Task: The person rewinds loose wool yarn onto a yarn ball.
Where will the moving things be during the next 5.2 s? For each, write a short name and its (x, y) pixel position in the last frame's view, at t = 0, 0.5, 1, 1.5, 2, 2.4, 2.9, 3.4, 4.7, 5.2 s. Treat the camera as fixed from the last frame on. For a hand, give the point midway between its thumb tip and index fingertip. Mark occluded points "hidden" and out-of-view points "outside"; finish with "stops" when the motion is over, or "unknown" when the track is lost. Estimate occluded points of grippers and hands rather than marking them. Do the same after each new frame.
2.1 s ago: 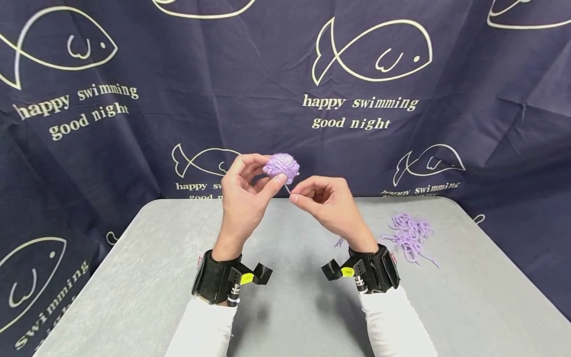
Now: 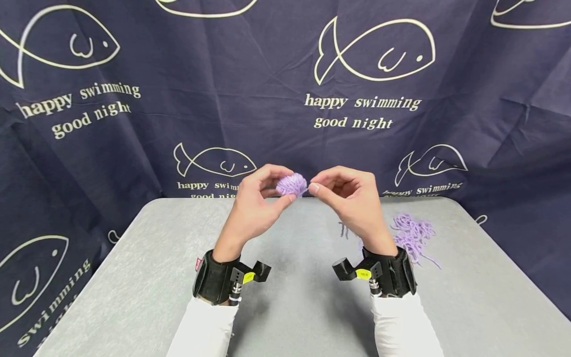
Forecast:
lavender yarn ball: (292, 185) (315, 206) (294, 174) (294, 184) (316, 205) (289, 167) (285, 171) (314, 211) (288, 173) (318, 212)
left hand: (291, 187) (309, 208) (290, 173) (294, 188) (309, 208) (283, 174) (285, 172) (311, 217) (286, 178) (312, 218)
right hand: (309, 186) (319, 176) (299, 195) (307, 188) (320, 176) (306, 187) (305, 193) (326, 172) (305, 190) (327, 173)

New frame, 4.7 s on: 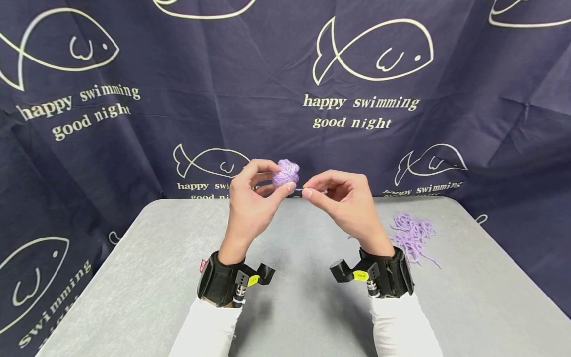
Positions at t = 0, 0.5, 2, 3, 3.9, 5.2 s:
lavender yarn ball: (286, 174) (316, 213) (268, 162) (291, 175) (241, 168) (262, 170)
left hand: (284, 178) (310, 219) (268, 164) (288, 174) (240, 165) (259, 169)
right hand: (303, 191) (325, 173) (290, 200) (305, 187) (368, 228) (281, 203)

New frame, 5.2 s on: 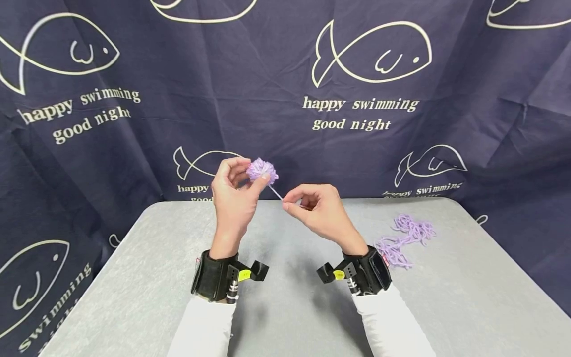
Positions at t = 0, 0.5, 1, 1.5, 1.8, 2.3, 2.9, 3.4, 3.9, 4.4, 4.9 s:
lavender yarn ball: (262, 172) (295, 227) (295, 189) (264, 161) (271, 173) (300, 216) (284, 181) (264, 159) (278, 189) (292, 230) (277, 176)
left hand: (259, 171) (293, 222) (285, 189) (258, 163) (268, 173) (296, 218) (268, 185) (256, 164) (274, 190) (284, 229) (268, 177)
right hand: (281, 204) (309, 183) (300, 187) (287, 197) (290, 198) (316, 179) (311, 182) (295, 200) (311, 179) (335, 165) (303, 188)

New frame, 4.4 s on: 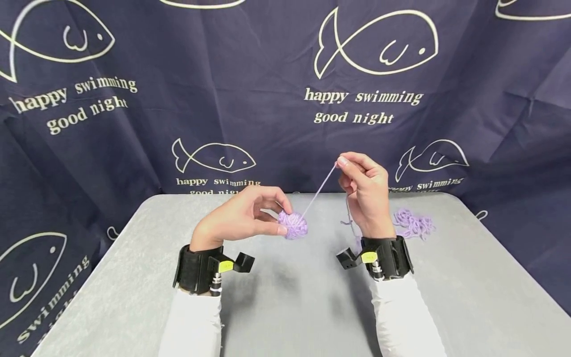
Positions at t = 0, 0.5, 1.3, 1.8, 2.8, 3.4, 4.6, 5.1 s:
lavender yarn ball: (294, 225) (279, 171) (278, 181) (302, 219) (272, 171) (301, 220) (274, 178) (290, 213)
left hand: (285, 224) (270, 171) (274, 181) (296, 215) (270, 169) (297, 216) (270, 176) (291, 213)
right hand: (338, 160) (304, 182) (309, 178) (324, 165) (296, 188) (327, 165) (298, 185) (328, 165)

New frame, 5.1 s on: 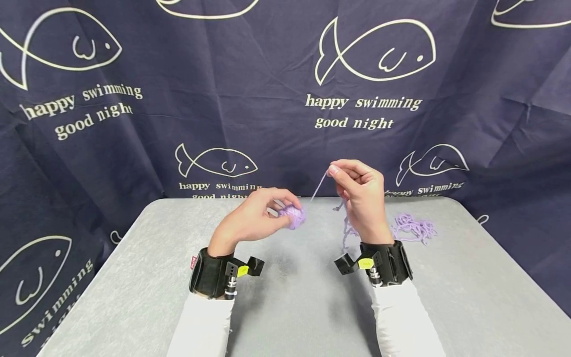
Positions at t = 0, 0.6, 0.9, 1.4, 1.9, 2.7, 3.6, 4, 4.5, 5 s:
lavender yarn ball: (292, 216) (295, 189) (279, 165) (275, 188) (300, 225) (266, 161) (291, 227) (303, 212) (274, 165) (282, 200)
left hand: (293, 216) (284, 191) (271, 167) (276, 188) (297, 221) (261, 160) (291, 229) (300, 211) (269, 165) (282, 199)
right hand: (329, 168) (303, 187) (290, 198) (310, 179) (324, 171) (292, 195) (342, 161) (323, 171) (289, 207) (313, 177)

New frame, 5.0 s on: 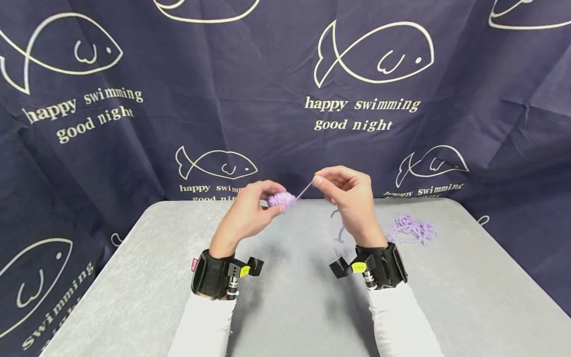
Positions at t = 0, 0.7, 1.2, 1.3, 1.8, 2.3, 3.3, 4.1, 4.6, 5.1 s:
lavender yarn ball: (282, 201) (302, 195) (272, 163) (269, 163) (272, 186) (300, 227) (262, 164) (301, 223) (297, 183) (272, 168)
left hand: (281, 200) (295, 196) (265, 163) (261, 162) (271, 184) (299, 227) (257, 161) (300, 221) (290, 179) (268, 163)
right hand: (312, 179) (308, 182) (287, 198) (286, 199) (303, 184) (335, 164) (290, 201) (327, 169) (310, 180) (293, 195)

